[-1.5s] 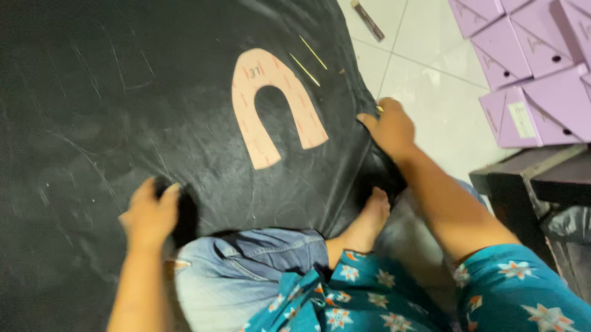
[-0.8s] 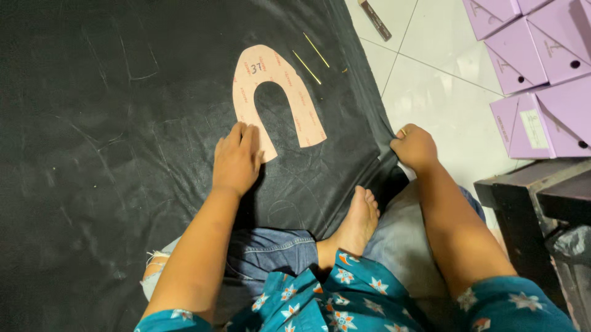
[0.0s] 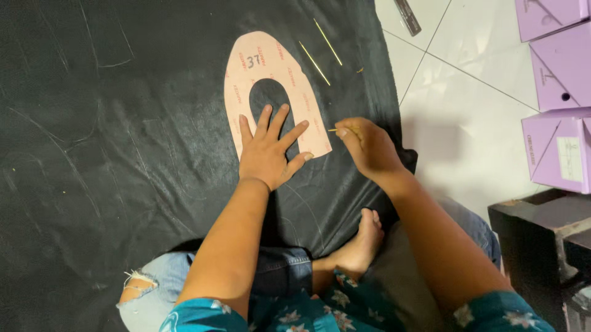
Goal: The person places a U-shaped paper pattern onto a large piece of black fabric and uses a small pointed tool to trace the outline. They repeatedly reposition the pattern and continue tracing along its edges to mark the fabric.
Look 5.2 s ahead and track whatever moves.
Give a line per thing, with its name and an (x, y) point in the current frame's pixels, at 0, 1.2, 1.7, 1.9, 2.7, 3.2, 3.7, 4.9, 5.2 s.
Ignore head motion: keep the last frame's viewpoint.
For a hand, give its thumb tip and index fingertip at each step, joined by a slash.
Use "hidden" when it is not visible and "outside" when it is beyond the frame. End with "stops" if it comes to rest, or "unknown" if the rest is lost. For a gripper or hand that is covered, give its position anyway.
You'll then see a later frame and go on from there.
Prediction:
U-shaped pink paper pattern: (264, 72) (274, 70) (276, 68) (278, 66) (273, 69) stops
thin gold marking tool: (336, 130) hidden hidden hidden hidden (362, 115) (283, 164) (278, 169) (291, 166)
left hand: (311, 156)/(305, 123) (244, 135)/(229, 103) (265, 146)/(249, 104) (224, 113)/(214, 85) (267, 154)/(251, 101) (259, 151)/(249, 101) (268, 152)/(255, 101) (268, 149)/(257, 96) (268, 150)/(257, 97)
right hand: (344, 130)/(341, 126) (343, 151)/(344, 118) (348, 144)/(346, 113) (351, 142)/(348, 111) (350, 147)/(344, 118) (353, 130)/(348, 120) (289, 165)/(284, 162) (282, 175)/(278, 172) (290, 171)/(290, 167)

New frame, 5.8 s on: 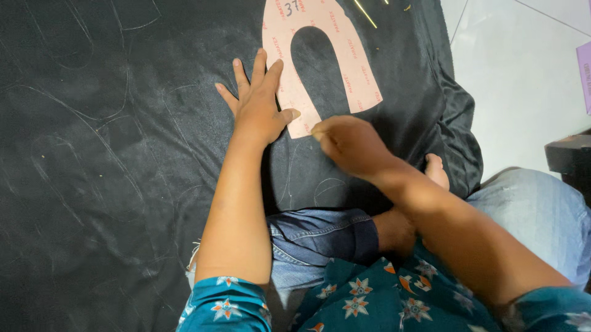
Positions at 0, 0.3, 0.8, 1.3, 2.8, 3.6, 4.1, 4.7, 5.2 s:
thin gold marking tool: (317, 134) (312, 136) (317, 135) (326, 126) (324, 119) (316, 103) (299, 59) (302, 61) (308, 81)
right hand: (319, 136)/(316, 133) (315, 141)/(308, 139) (321, 136)/(318, 133) (329, 132)/(322, 128) (328, 124)/(325, 121) (320, 108)/(316, 106) (297, 66)/(296, 66) (304, 62)/(299, 59) (308, 86)/(307, 85)

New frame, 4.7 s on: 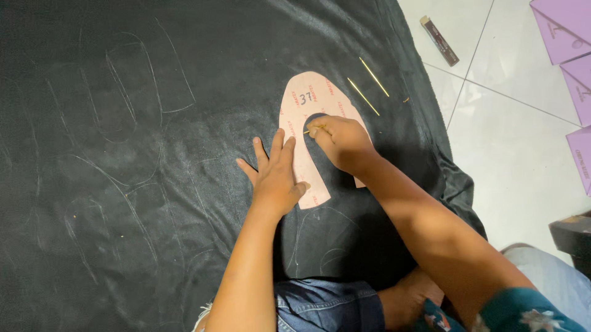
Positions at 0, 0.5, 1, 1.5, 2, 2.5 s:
thin gold marking tool: (312, 131) (318, 148) (315, 117) (340, 113) (353, 132) (357, 158)
right hand: (314, 132)/(310, 129) (317, 153)/(316, 151) (320, 123)/(315, 119) (339, 112)/(335, 112) (355, 129)/(350, 132) (361, 164)/(356, 162)

